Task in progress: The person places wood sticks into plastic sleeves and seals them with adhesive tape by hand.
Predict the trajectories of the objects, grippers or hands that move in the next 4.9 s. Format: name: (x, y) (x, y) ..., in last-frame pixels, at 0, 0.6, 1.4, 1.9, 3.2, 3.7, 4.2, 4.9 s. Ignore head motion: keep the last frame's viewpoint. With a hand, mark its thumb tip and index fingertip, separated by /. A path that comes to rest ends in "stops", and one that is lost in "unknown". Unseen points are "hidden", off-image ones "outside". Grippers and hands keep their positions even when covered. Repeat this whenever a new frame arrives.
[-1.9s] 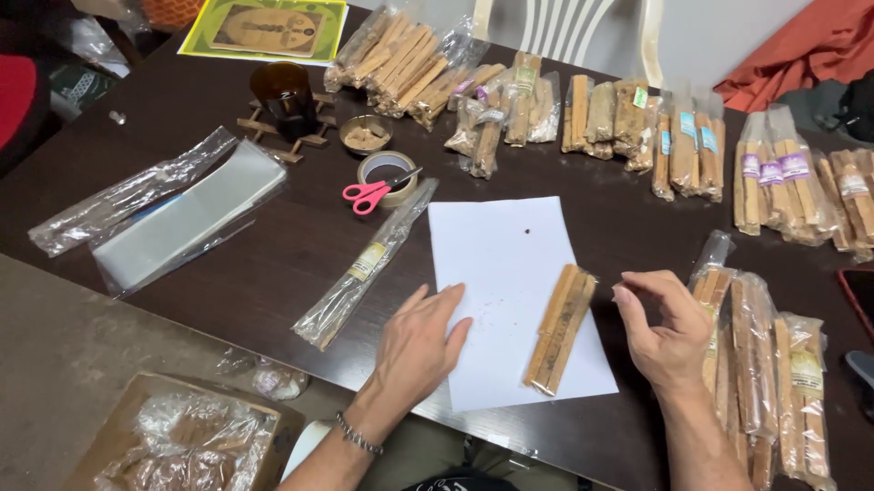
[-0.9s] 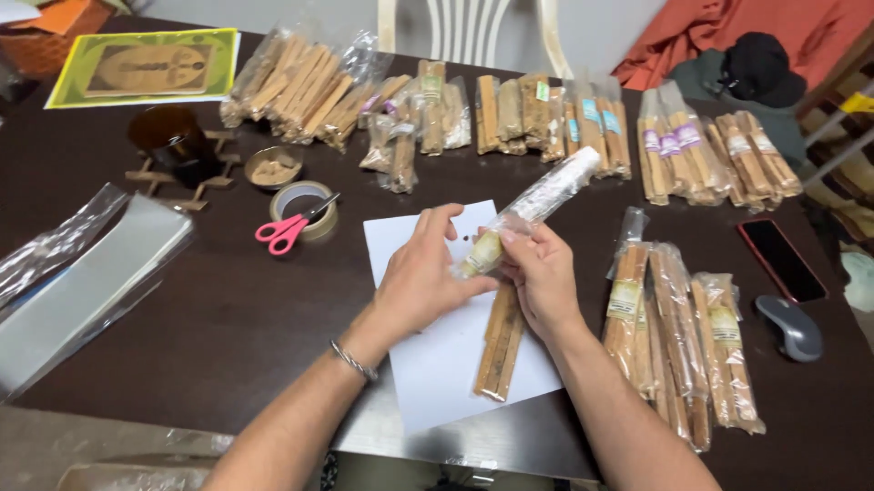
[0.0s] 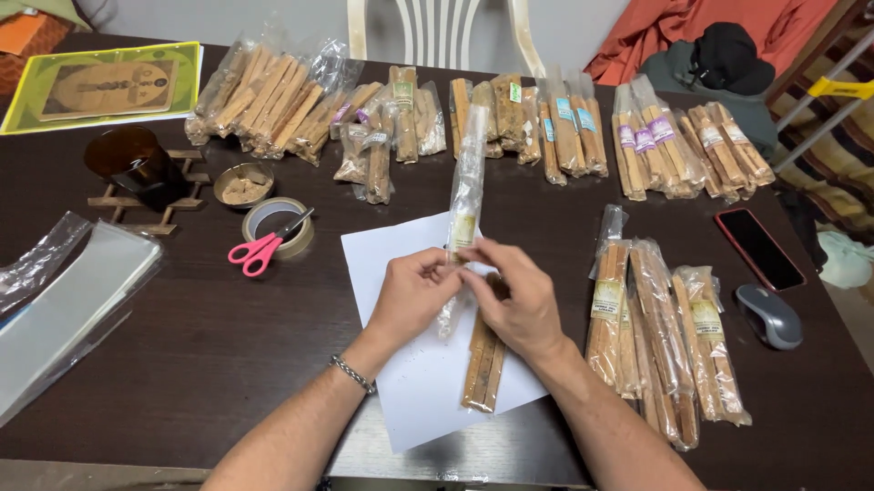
empty crinkled clear plastic sleeve: (463, 225) (439, 241) (422, 253) (420, 252) (408, 254) (425, 251) (427, 267) (430, 264)
yellow-green label sticker: (464, 229) (446, 243) (444, 253) (443, 253) (446, 255) (445, 249) (459, 259) (465, 261)
left hand: (463, 273)/(462, 272) (464, 278)/(463, 281) (463, 276)/(466, 272) (461, 276)/(466, 268) (460, 268)/(470, 272) (460, 272)/(472, 272) (472, 282)/(470, 300) (471, 284)/(471, 302)
right hand: (465, 270)/(479, 233) (468, 269)/(467, 245) (470, 270)/(472, 248) (469, 271)/(472, 248) (477, 260)/(492, 235) (471, 259)/(466, 250) (484, 248)/(479, 259) (491, 247)/(487, 255)

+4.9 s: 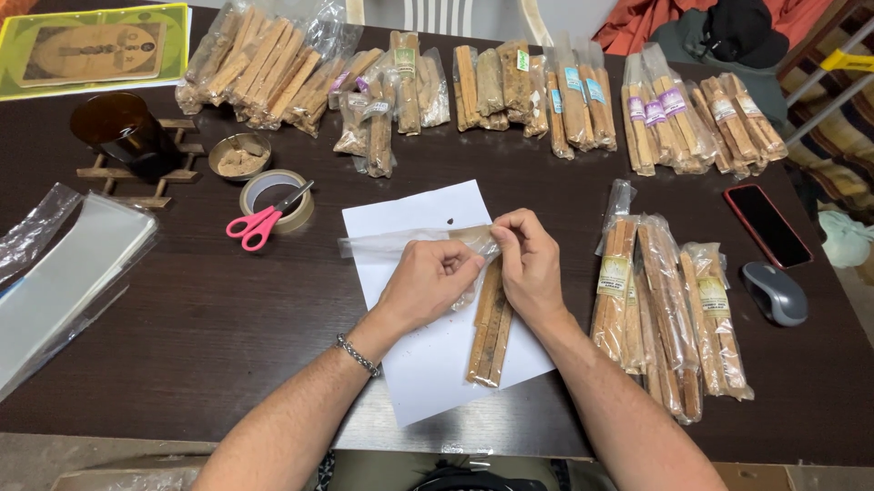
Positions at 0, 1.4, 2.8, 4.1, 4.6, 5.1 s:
empty crinkled clear plastic sleeve: (437, 240) (431, 229) (452, 218) (459, 224) (460, 225) (465, 227)
yellow-green label sticker: (472, 237) (459, 237) (459, 223) (464, 228) (467, 229) (473, 230)
left hand: (478, 261)/(478, 279) (476, 252)/(465, 269) (477, 244)/(471, 257) stops
right hand: (499, 223)/(494, 231) (476, 238)/(473, 236) (480, 239)/(467, 238) (482, 233)/(479, 236) (486, 229)/(484, 236) (490, 227)/(487, 233)

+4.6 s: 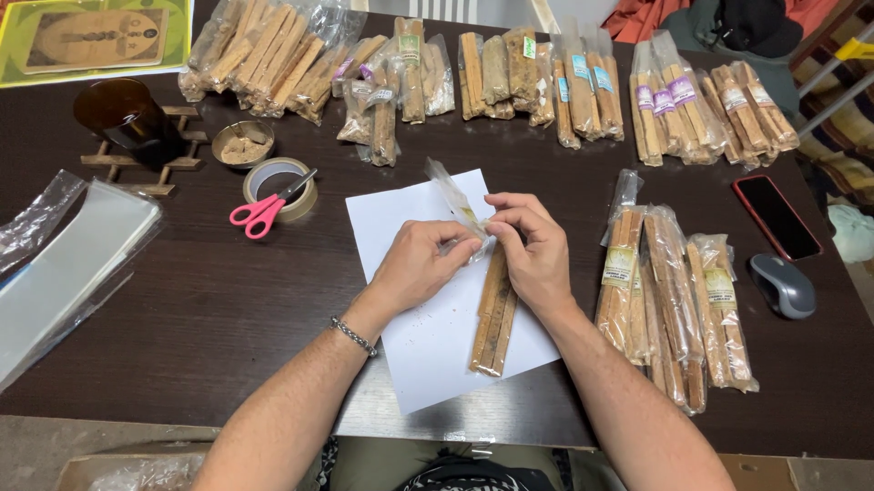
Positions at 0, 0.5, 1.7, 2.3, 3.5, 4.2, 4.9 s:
empty crinkled clear plastic sleeve: (464, 214) (469, 217) (476, 219) (479, 218) (480, 221) (484, 221) (491, 222)
yellow-green label sticker: (471, 218) (477, 219) (491, 220) (497, 218) (508, 215) (514, 211) (521, 208)
right hand: (490, 219)/(488, 225) (494, 216)/(492, 222) (504, 208)/(502, 213) (510, 205)/(506, 210) (524, 198)/(521, 204) (532, 194)/(528, 200) (540, 189)/(536, 195)

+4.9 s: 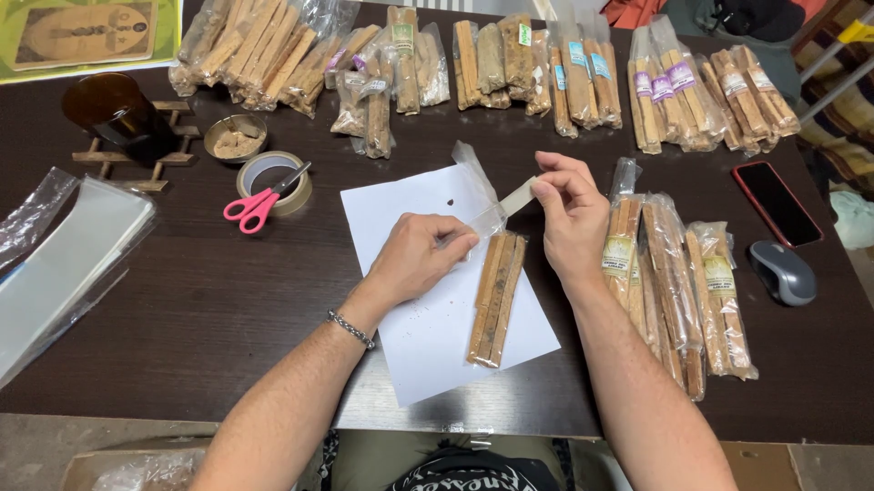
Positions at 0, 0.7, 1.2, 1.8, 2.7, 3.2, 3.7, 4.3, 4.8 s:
empty crinkled clear plastic sleeve: (485, 211) (496, 213) (502, 207) (503, 205) (419, 169) (419, 191) stops
yellow-green label sticker: (518, 198) (524, 195) (528, 193) (537, 187) (545, 174) (496, 230) (441, 213) (501, 291) (500, 291)
left hand: (474, 236)/(476, 247) (473, 237)/(475, 247) (472, 236)/(474, 248) (469, 234)/(467, 251) (442, 197)/(436, 201) (476, 219)/(494, 242) (430, 214)/(437, 228) (495, 281)/(483, 297) (492, 280)/(480, 299)
right hand: (536, 178)/(533, 184) (545, 175)/(541, 181) (548, 173)/(546, 178) (559, 168)/(557, 174) (574, 160)/(581, 160) (503, 226)/(519, 227) (517, 220)/(538, 197) (540, 353)/(550, 303) (488, 385)/(516, 299)

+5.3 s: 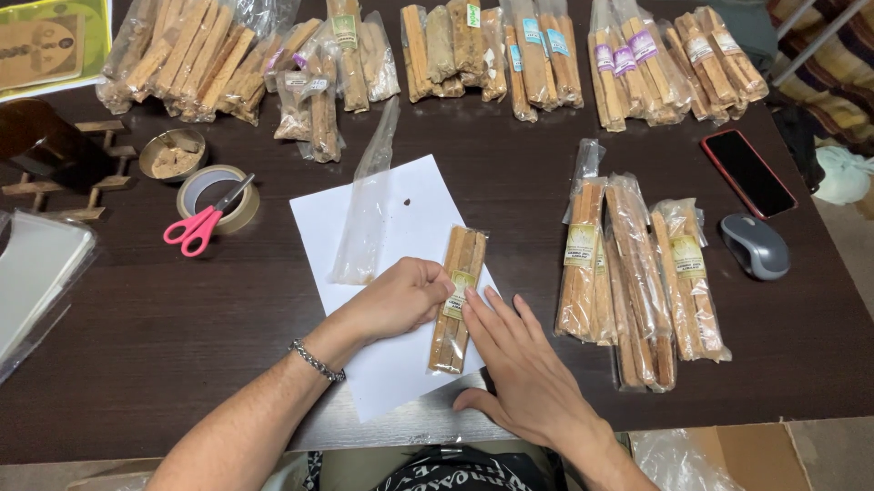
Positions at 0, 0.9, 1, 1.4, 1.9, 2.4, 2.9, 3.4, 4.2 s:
left hand: (451, 283)/(436, 304) (443, 303)/(469, 295) (444, 310)/(457, 300) (447, 312)/(453, 302) (443, 319)/(460, 302) (431, 335)/(462, 324) (437, 340)/(467, 329) (444, 353)/(455, 354) (427, 328)/(459, 323)
right hand: (446, 402)/(462, 306) (447, 400)/(465, 310) (447, 399)/(463, 311) (446, 377)/(452, 291) (456, 389)/(457, 283) (458, 397)/(459, 285) (459, 402)/(459, 286) (467, 369)/(451, 274) (481, 397)/(455, 321)

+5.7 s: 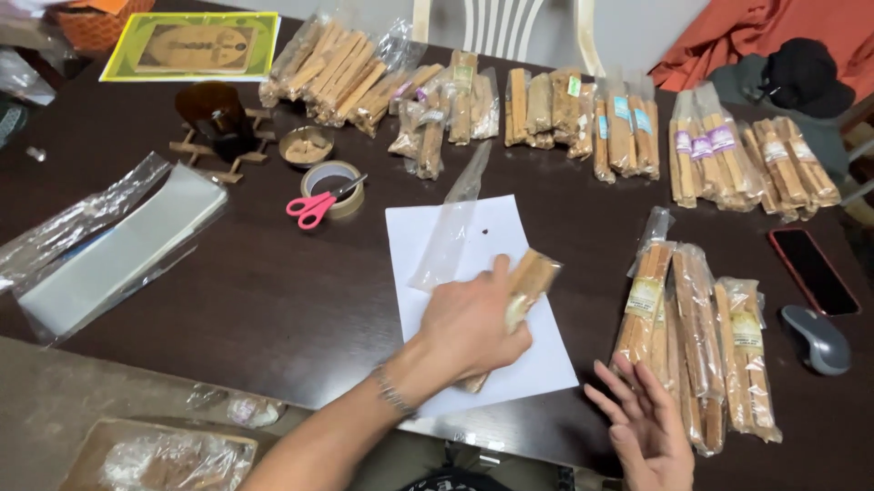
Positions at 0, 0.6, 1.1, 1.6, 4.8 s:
wrapped flat pack of wood sticks: (515, 311) (240, 303) (236, 268) stops
yellow-green label sticker: (516, 312) (235, 313) (234, 268) stops
left hand: (519, 324)/(502, 284) (249, 321)/(191, 281) (220, 314)/(204, 294) (271, 321)/(247, 299) (204, 427)/(205, 411)
right hand: (620, 424)/(641, 367) (656, 373)/(621, 365) unknown

